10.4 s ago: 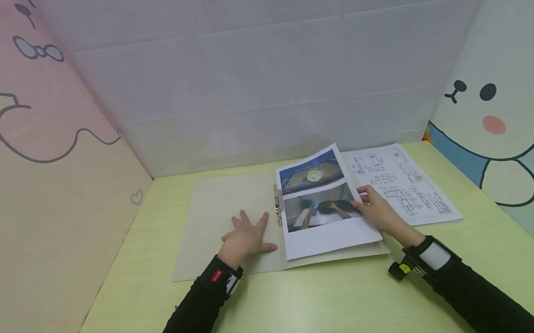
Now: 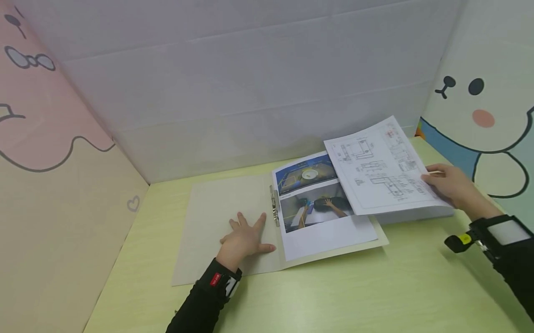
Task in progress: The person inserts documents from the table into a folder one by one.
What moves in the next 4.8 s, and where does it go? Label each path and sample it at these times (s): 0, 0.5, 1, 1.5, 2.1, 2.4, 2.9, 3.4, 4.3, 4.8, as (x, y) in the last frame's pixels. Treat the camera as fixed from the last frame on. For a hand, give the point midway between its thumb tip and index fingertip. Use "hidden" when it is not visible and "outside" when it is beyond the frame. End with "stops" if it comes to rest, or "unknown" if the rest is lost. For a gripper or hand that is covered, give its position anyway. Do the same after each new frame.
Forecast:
sheet with technical drawings: (380, 168) (368, 173) (356, 178) (348, 183) (347, 185) (346, 186) stops
right hand: (423, 172) (410, 174) (397, 176) (388, 179) stops

